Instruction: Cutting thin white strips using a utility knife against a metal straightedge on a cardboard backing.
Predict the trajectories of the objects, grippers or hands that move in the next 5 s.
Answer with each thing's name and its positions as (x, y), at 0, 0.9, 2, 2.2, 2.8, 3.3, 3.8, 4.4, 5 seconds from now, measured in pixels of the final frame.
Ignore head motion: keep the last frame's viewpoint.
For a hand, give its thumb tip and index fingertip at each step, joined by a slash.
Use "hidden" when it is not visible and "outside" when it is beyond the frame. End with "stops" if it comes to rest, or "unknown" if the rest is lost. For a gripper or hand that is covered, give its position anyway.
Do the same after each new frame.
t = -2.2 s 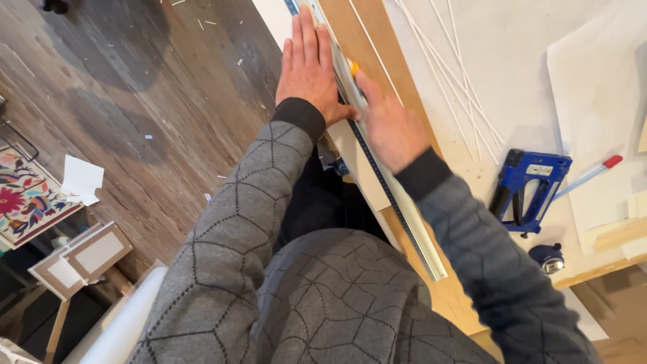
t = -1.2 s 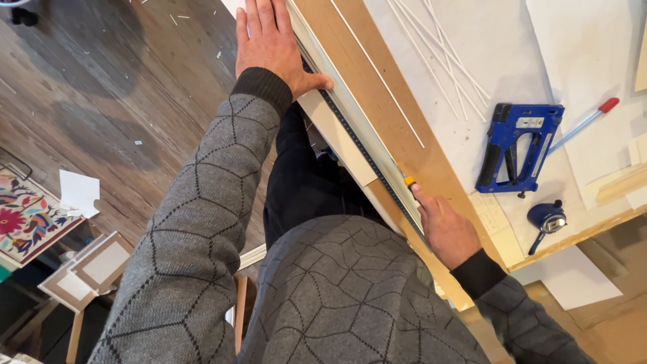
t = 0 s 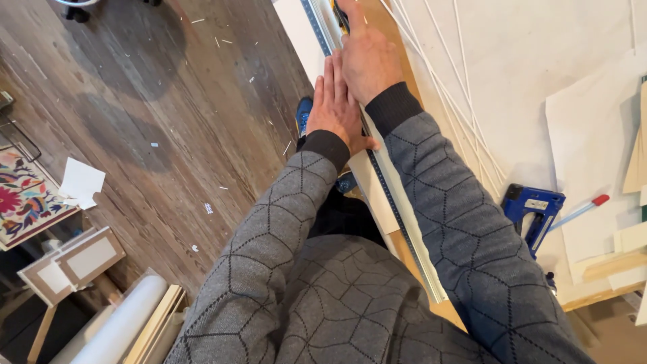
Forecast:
yellow and black utility knife: (341, 16) (352, 19) (377, 108) (394, 146) (436, 254) (438, 218) (347, 32) (337, 18) (343, 37)
right hand: (343, 43)/(345, 6) (352, 32)/(353, 4) (380, 149)/(384, 110) (407, 180)/(403, 149) (443, 289)/(443, 261) (436, 241)/(446, 213) (350, 61)/(355, 24) (341, 41)/(342, 8) (345, 69)/(350, 34)

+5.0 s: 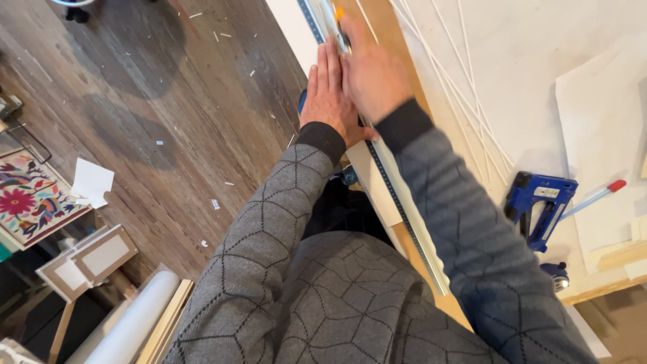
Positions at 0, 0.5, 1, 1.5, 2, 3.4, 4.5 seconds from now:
yellow and black utility knife: (342, 25) (363, 69) (366, 74) (423, 201) (469, 252) (471, 165) (420, 203)
left hand: (377, 137)/(339, 52) (371, 120)/(336, 49) (370, 127)/(339, 49) (380, 134)/(343, 44) stops
right hand: (346, 59)/(349, 21) (366, 98)/(368, 63) (373, 109)/(371, 75) (428, 230)/(428, 203) (464, 272)/(474, 242) (457, 181)/(480, 157) (416, 219)/(423, 196)

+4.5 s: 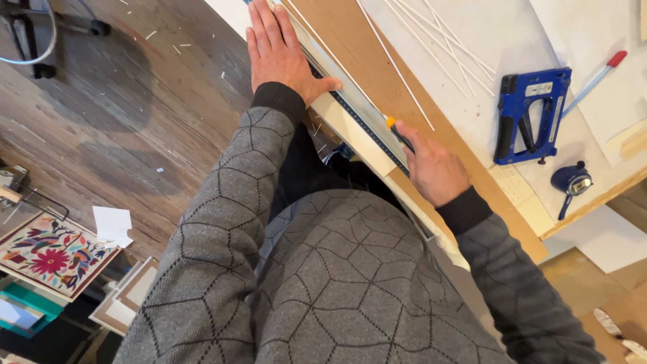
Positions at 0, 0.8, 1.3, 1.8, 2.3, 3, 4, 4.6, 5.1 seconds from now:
yellow and black utility knife: (399, 133) (428, 150) (421, 130) (472, 194) (520, 200) stops
long metal straightedge: (349, 101) (349, 101) (349, 101) (349, 101) (401, 126) (409, 129) stops
thin white strip: (326, 49) (340, 55) (357, 11) (451, 54) stops
left hand: (338, 82)/(272, 5) (340, 84)/(274, 4) (336, 83)/outside (304, 47)/outside (266, 13)/outside outside stops
right hand: (403, 152)/(401, 126) (431, 165)/(433, 134) (420, 144)/(432, 115) (466, 197)/(483, 199) (450, 197)/(477, 187) (445, 196)/(470, 188) (442, 197)/(466, 189) stops

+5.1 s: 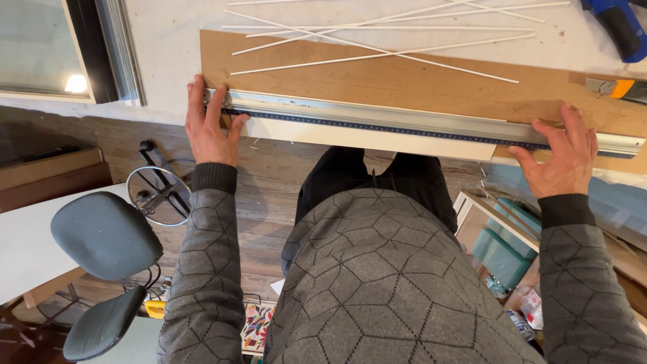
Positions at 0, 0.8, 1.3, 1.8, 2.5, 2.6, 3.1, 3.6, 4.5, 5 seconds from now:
long metal straightedge: (421, 123) (419, 122) (403, 124) (404, 124) (404, 124) (405, 124) (424, 122) (422, 124) (400, 119) (400, 119)
left hand: (245, 121)/(222, 88) (246, 120)/(226, 98) (241, 121)/(222, 100) (242, 121)/(222, 98) (243, 120)/(223, 99) (243, 119)/(223, 98) (247, 120)/(228, 98) (250, 120)/(231, 97) (306, 127)/(290, 105) (345, 128)/(317, 103)

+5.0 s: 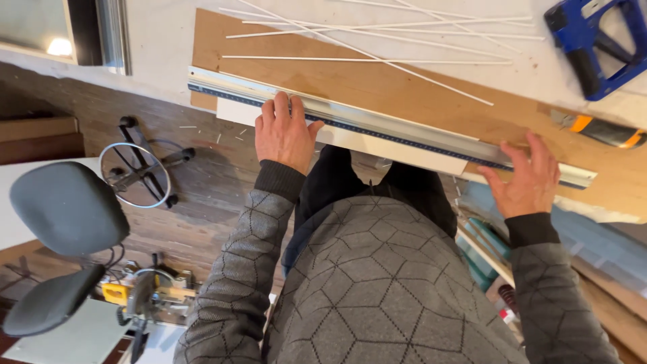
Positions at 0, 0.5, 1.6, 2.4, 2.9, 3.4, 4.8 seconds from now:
yellow and black utility knife: (602, 129) (591, 125) (480, 77) (209, 91) (209, 89) (230, 94) (442, 130)
left hand: (320, 125)/(294, 97) (334, 112)/(287, 103) (354, 123)/(277, 99) (347, 121)/(273, 104) (346, 121)/(273, 104) (347, 121)/(269, 101) (351, 111)/(277, 97)
right hand: (481, 169)/(506, 149) (587, 144)/(611, 130) (483, 85)/(486, 81) (245, 88)/(222, 75) (243, 87)/(225, 78) (263, 94)/(243, 81) (485, 145)/(462, 127)

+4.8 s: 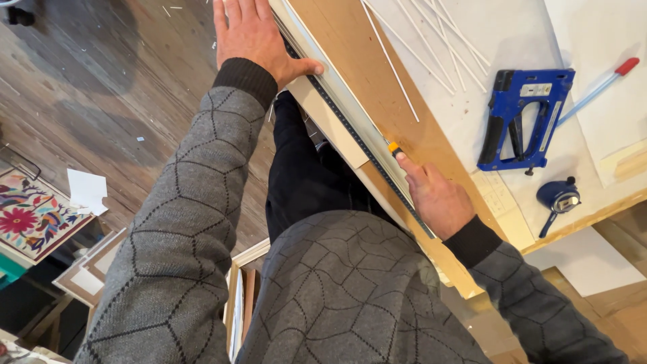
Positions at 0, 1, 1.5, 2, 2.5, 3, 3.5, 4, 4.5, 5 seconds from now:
yellow and black utility knife: (397, 153) (327, 55) outside outside (340, 85) (409, 176) (351, 80) (330, 61) (308, 40) (285, 19)
left hand: (321, 67)/outside (313, 76)/outside (312, 71)/outside (312, 68)/outside (314, 71)/outside (317, 71)/outside (316, 78)/outside (314, 72)/outside (315, 70)/outside (308, 73)/outside
right hand: (407, 183)/(402, 157) (338, 87)/(331, 51) outside outside (354, 120)/(347, 90) (420, 206)/(417, 180) (362, 110)/(356, 78) outside outside (305, 59)/(295, 23)

